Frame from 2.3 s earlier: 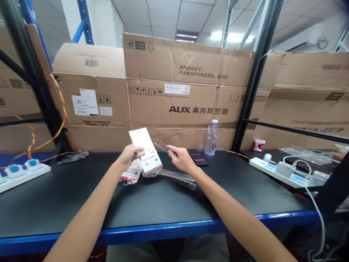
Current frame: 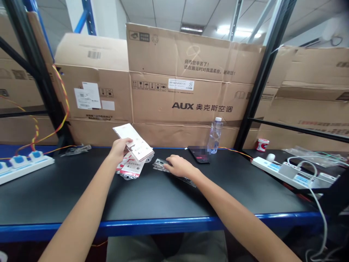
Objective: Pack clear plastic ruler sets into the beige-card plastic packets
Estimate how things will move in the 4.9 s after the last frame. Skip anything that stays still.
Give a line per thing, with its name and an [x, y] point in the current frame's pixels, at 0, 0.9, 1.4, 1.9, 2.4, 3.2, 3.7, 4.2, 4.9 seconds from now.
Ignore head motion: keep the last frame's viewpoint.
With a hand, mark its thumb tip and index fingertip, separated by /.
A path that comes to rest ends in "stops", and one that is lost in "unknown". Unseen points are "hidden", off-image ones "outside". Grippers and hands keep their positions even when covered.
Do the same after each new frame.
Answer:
beige-card plastic packet: [134, 142] [138, 159] [139, 155] [136, 158] stops
bunch of clear plastic rulers: [174, 173] [179, 175] [176, 172] [177, 169] [176, 171] [171, 170] [173, 161] [182, 158] [183, 158]
clear plastic stencil ruler: hidden hidden hidden hidden hidden hidden [174, 172] [185, 175] [196, 226]
left hand: [133, 142]/[131, 140] [142, 156]/[137, 149] [150, 160]/[147, 150] [166, 178]/[163, 174] [165, 177]/[164, 173] [163, 174]/[161, 170] [161, 172]/[157, 164] [169, 178]/[176, 183] [193, 230]/[187, 208]
right hand: [164, 166]/[168, 166] [168, 176]/[170, 171] [169, 179]/[168, 172] [169, 181]/[168, 172] [171, 178]/[169, 171] [171, 175]/[168, 171] [175, 165]/[172, 161] [179, 164]/[176, 160] [179, 164]/[176, 160]

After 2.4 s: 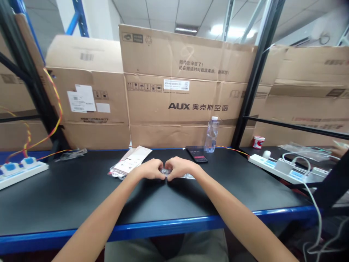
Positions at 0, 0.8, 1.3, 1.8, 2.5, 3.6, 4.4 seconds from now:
bunch of clear plastic rulers: [171, 173] [167, 172] [169, 161] [177, 159] [178, 159] [179, 164] [170, 160]
clear plastic stencil ruler: hidden hidden [172, 173] [183, 175] [195, 226] [166, 167] hidden
left hand: [163, 178]/[162, 174] [161, 175]/[159, 172] [159, 173]/[155, 165] [167, 179]/[175, 183] [192, 231]/[185, 208] [166, 153]/[166, 154] [162, 157]/[158, 148]
right hand: [169, 179]/[167, 173] [170, 175]/[166, 172] [173, 166]/[170, 162] [177, 164]/[174, 161] [177, 165]/[174, 161] [167, 150]/[167, 154] [171, 166]/[167, 162]

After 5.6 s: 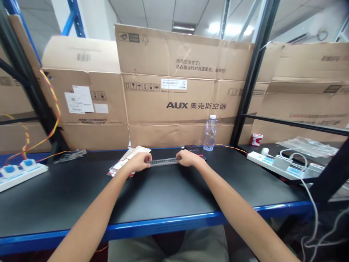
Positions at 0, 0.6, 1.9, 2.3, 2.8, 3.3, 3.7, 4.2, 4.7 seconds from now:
bunch of clear plastic rulers: [164, 162] [164, 161] [171, 156] [168, 152] stops
left hand: [150, 166]/[150, 163] [150, 166]/[149, 164] [165, 172]/[164, 169] [165, 161]/[169, 163] [162, 156]/[166, 161] [162, 152]/[158, 161] [164, 155]/[160, 163] [164, 155]/[161, 161] [165, 158]/[161, 163]
right hand: [182, 162]/[177, 162] [182, 160]/[175, 160] [178, 146]/[179, 143] [176, 140]/[177, 140] [176, 140]/[176, 140] [177, 144]/[177, 141] stops

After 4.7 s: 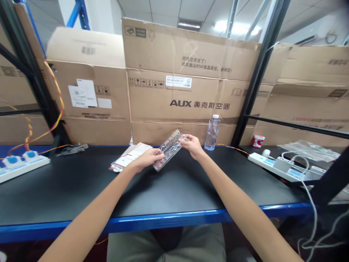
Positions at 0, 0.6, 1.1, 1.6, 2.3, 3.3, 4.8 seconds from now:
bunch of clear plastic rulers: [168, 150] [170, 152] [170, 153] [170, 154] [172, 154] [177, 147] [170, 154]
left hand: [168, 155]/[163, 160] [169, 153]/[165, 159] [167, 149]/[165, 158] [164, 145]/[163, 158] [172, 159]/[165, 161] [173, 159]/[168, 161] [181, 163]/[181, 157]
right hand: [178, 141]/[181, 137] [180, 140]/[182, 138] [181, 140]/[182, 138] [181, 140]/[183, 138] [179, 141]/[181, 139] [180, 138]/[186, 129] [163, 143]/[165, 131]

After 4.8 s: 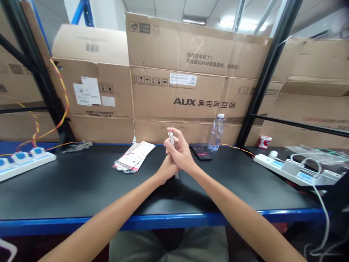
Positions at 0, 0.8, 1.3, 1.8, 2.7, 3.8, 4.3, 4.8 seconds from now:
bunch of clear plastic rulers: [173, 154] [179, 158] [180, 159] [181, 160] [181, 160] [168, 162] [168, 162] [171, 159]
left hand: [185, 162]/[185, 157] [187, 169]/[182, 171] [178, 148]/[183, 170] [177, 148]/[182, 171] [181, 150]/[180, 170] [174, 160]/[164, 165] [174, 165]/[163, 165] [168, 161]/[169, 159]
right hand: [167, 142]/[168, 129] [183, 129]/[177, 133] [192, 123]/[186, 139] [192, 126]/[189, 143] [193, 126]/[189, 144] [171, 159]/[171, 165] [170, 162]/[172, 167] [172, 155]/[174, 162]

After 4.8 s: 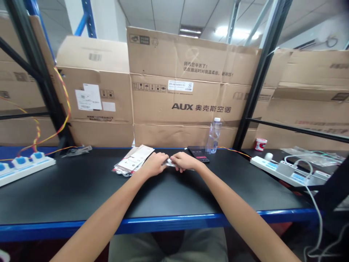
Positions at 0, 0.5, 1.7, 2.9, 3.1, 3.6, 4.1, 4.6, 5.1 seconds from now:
beige-card plastic packet: [135, 159] [135, 159] [138, 151] [157, 173] [161, 176] [170, 161] [174, 150] [173, 150] [163, 142]
bunch of clear plastic rulers: [170, 162] [167, 162] [174, 155] [172, 151] [171, 152] [180, 147] [182, 144] [182, 145] [176, 150]
left hand: [167, 164]/[168, 163] [166, 167]/[165, 164] [143, 152]/[145, 144] [172, 163]/[169, 162] [173, 164]/[172, 159] [173, 157]/[166, 152] [175, 156]/[172, 148] [170, 155]/[172, 150] [160, 147]/[160, 148]
right hand: [170, 158]/[173, 165] [168, 167]/[166, 161] [175, 158]/[176, 154] [165, 155]/[169, 158] [167, 159]/[168, 160] [174, 148]/[173, 146] [176, 144]/[174, 141] [178, 142]/[178, 140] [176, 140]/[167, 149]

